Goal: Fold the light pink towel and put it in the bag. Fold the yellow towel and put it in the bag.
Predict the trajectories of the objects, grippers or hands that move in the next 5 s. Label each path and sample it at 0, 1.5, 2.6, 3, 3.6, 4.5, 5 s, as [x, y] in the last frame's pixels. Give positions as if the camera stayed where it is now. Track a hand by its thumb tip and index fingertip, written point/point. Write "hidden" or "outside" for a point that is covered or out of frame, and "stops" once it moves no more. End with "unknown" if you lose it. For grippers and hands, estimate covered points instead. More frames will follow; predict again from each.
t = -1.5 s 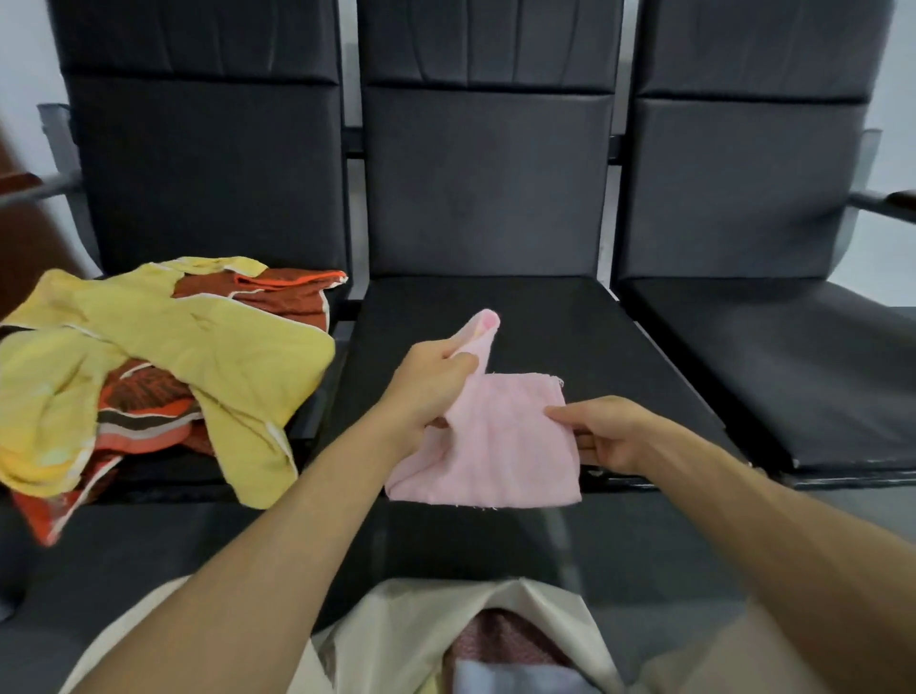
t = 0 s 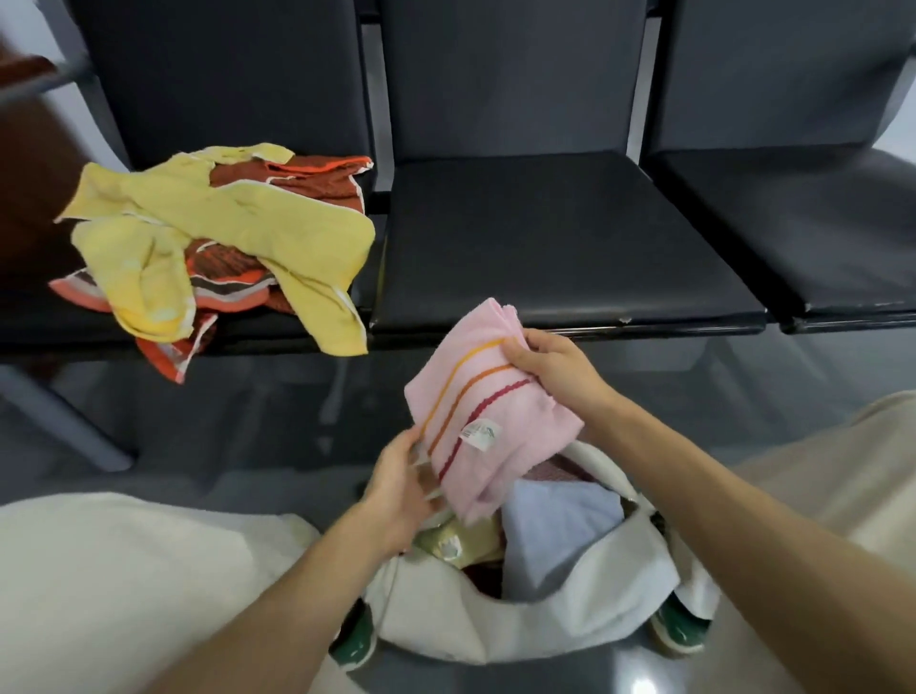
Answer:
light pink striped towel: [487, 411] [485, 554] [479, 522] stops
yellow patterned towel: [258, 229] [258, 229] [258, 229] [258, 229] [251, 215] [462, 229] [451, 238]
white zippered bag: [522, 587] [510, 555] [494, 483] stops
left hand: [432, 425]/[453, 437] [449, 575]/[455, 580] [405, 351]/[425, 355] [292, 285]/[309, 273] [255, 275]/[264, 269] [448, 206]/[446, 210] [454, 204]/[456, 210]
right hand: [502, 341]/[489, 349] [497, 524]/[468, 549] [473, 406]/[460, 413] [375, 289]/[365, 290] [338, 216]/[341, 235] [608, 142]/[597, 157] [559, 270]/[555, 303]

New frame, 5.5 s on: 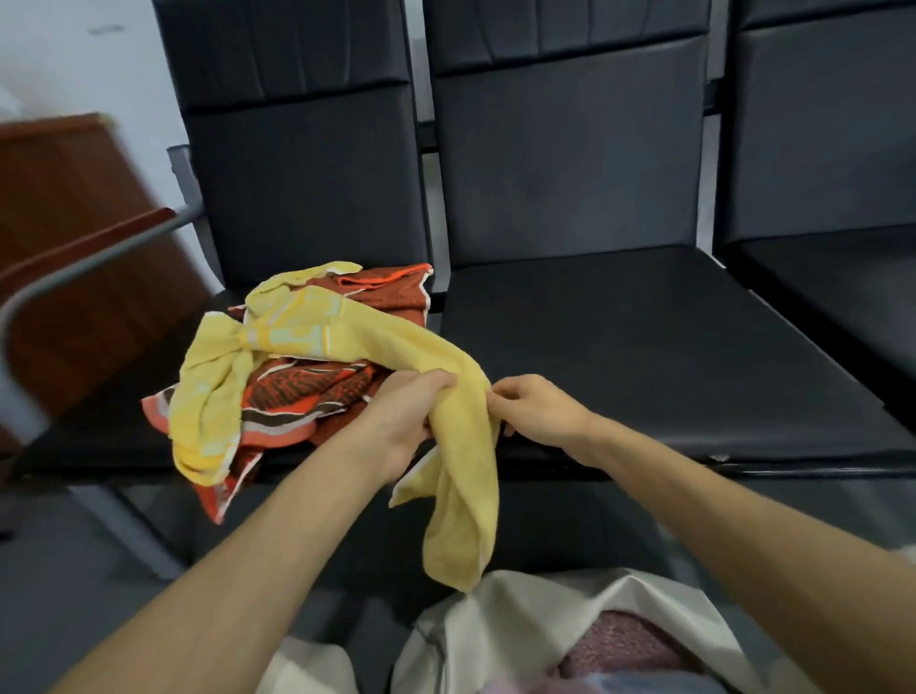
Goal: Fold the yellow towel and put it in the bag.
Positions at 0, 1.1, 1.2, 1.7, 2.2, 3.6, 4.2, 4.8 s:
yellow patterned towel: [437, 375] [590, 403] [590, 406] [535, 428] [538, 428] [571, 445] [566, 441] [569, 437]
left hand: [453, 374]/[452, 371] [523, 382]/[508, 367] [513, 386]/[502, 363] [455, 436]/[467, 428] [469, 404]/[465, 396] [431, 377]/[441, 351] [385, 347]/[389, 337] [420, 339]/[438, 353]
right hand: [478, 390]/[477, 414] [723, 283]/[714, 294] [725, 301]/[718, 299] [669, 380]/[680, 377] [675, 355]/[674, 367] [740, 398]/[687, 402] [724, 326]/[729, 284] [711, 301]/[706, 328]

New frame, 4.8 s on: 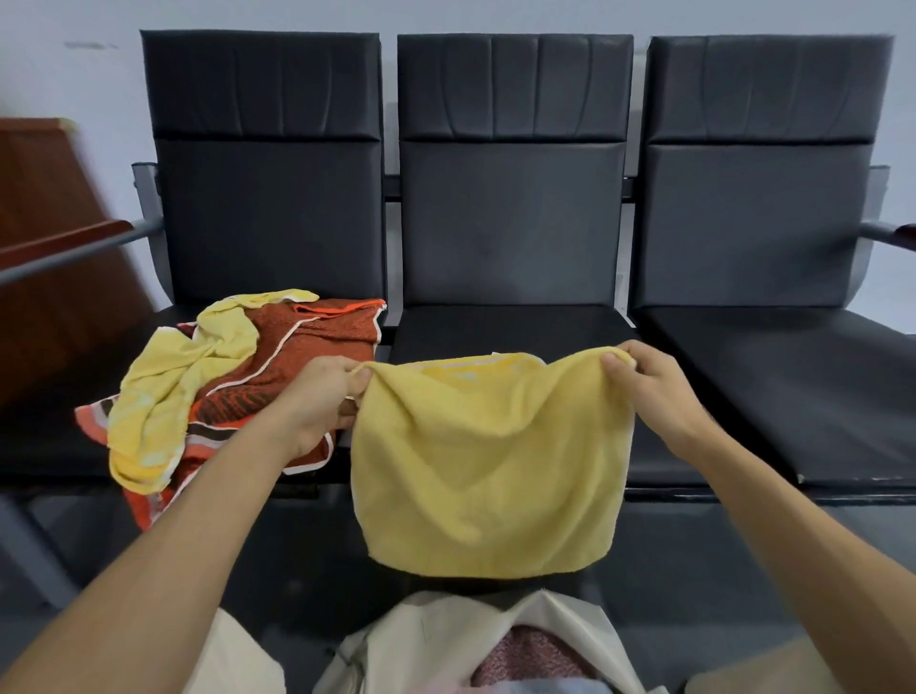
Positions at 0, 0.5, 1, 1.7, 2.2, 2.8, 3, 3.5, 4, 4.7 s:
yellow patterned towel: [490, 458] [491, 514] [509, 436] [520, 459] [502, 464] [502, 434] [496, 449] [502, 461] [513, 462] [529, 464]
left hand: [371, 369]/[386, 381] [376, 335]/[392, 334] [347, 326]/[347, 327] [361, 343]/[362, 335] [356, 351]/[348, 327] [319, 306]/[325, 307] [326, 310]/[330, 311] [345, 333]/[350, 332] [350, 351]/[355, 350] [363, 367]/[370, 368]
right hand: [603, 355]/[600, 376] [630, 319]/[611, 333] [672, 310]/[659, 315] [680, 325]/[674, 315] [649, 366]/[652, 351] [664, 304]/[677, 321] [653, 333]/[644, 341] [661, 347]/[650, 342] [661, 344]/[648, 351] [668, 336]/[657, 322]

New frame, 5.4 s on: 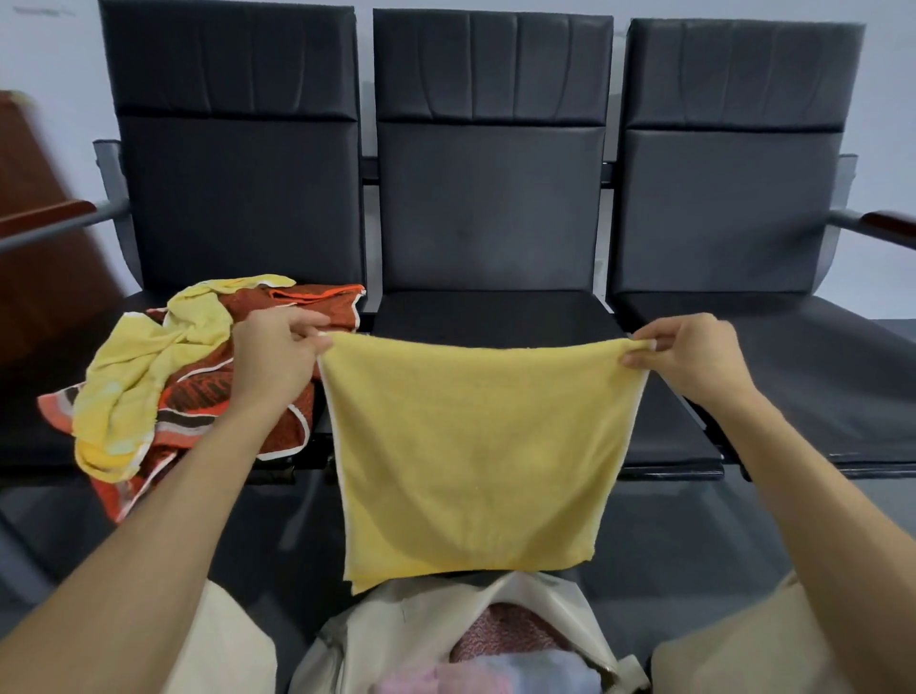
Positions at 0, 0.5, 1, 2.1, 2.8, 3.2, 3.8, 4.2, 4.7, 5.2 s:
yellow patterned towel: [475, 458] [479, 447] [483, 435] [474, 393] [478, 405] [477, 405] [466, 409] [433, 409] [463, 407] [479, 416]
left hand: [326, 332]/[325, 315] [314, 321]/[321, 322] [358, 356]/[367, 358] [370, 347]/[374, 347] [353, 422]/[353, 424] [358, 390]/[357, 395] [359, 388]/[348, 386] [359, 325]/[357, 324] [507, 383]/[511, 386] [439, 391]/[454, 384]
right hand: [621, 358]/[630, 340] [621, 334]/[623, 338] [591, 357]/[581, 373] [579, 362]/[555, 358] [605, 410]/[582, 421] [603, 411]/[598, 413] [561, 422]/[578, 420] [521, 400]/[524, 425] [523, 412]/[520, 425] [516, 392]/[516, 426]

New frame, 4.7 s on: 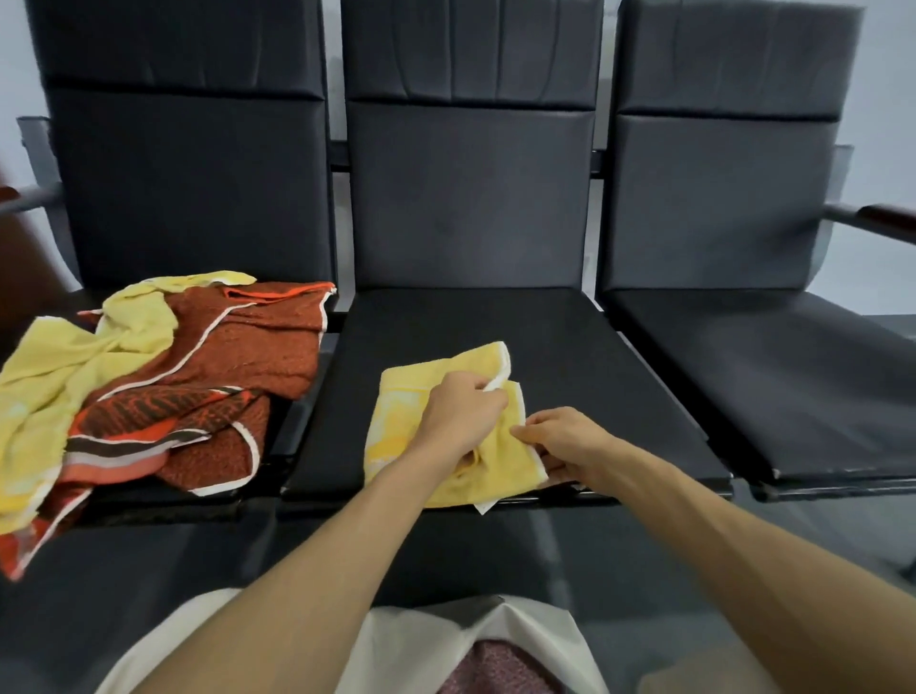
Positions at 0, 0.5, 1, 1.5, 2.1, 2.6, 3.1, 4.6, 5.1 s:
yellow patterned towel: [444, 426] [463, 435] [459, 549] outside outside outside outside [460, 677] [460, 677]
white zippered bag: [472, 647] [472, 647] [472, 647] [472, 647] outside outside outside [443, 649] [443, 649]
left hand: [495, 400]/[499, 403] [415, 408]/[433, 400] [389, 556]/[392, 570] outside outside [319, 681]/[328, 677] [350, 649]/[343, 655] [225, 457]/[236, 455] [35, 485]/[20, 458]
right hand: [513, 429]/[509, 444] [505, 408]/[505, 446] [502, 577]/[483, 554] outside/[527, 646] outside/[428, 682] outside outside [320, 471]/[307, 442] [200, 454]/[179, 434]

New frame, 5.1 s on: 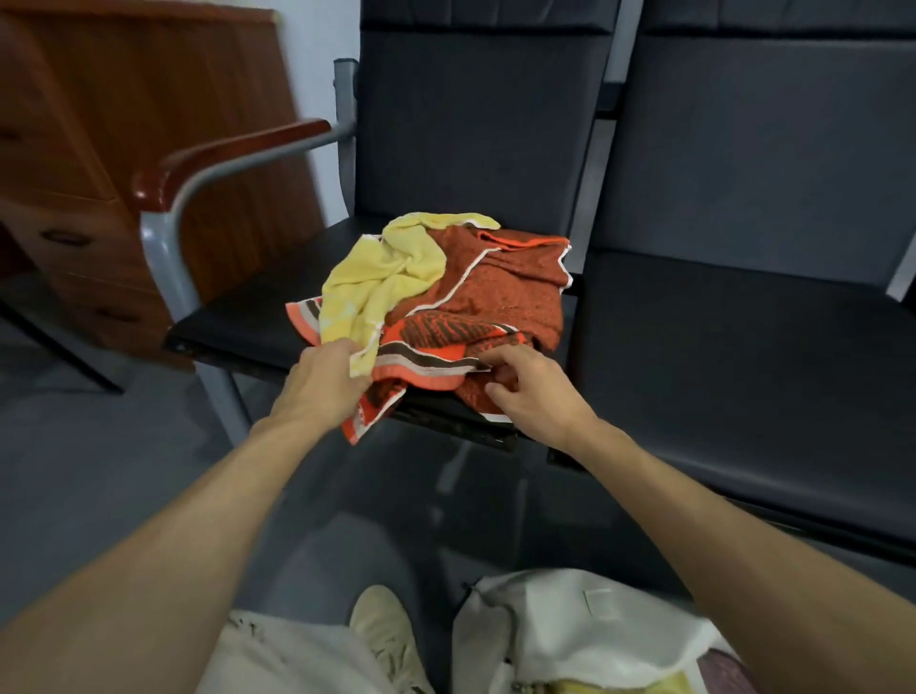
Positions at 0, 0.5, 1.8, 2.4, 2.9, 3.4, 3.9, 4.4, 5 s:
yellow patterned towel: [375, 283] [422, 293] [689, 370] [740, 417] [693, 430] [711, 439] [745, 478] [696, 481] [735, 477]
left hand: [371, 374]/[356, 349] [519, 344]/[541, 336] [650, 398]/[634, 377] [733, 423]/[731, 425] [645, 373]/[638, 377] [633, 401]/[591, 370] [643, 417]/[598, 374] [644, 371]/[628, 388] [625, 323]/[626, 324]
right hand: [492, 383]/[473, 359] [524, 292]/[503, 329] [911, 378]/[896, 377] [888, 405]/[867, 380] [743, 403]/[743, 400] [893, 400]/[885, 422] [891, 399]/[856, 448] [762, 461]/[759, 462] outside

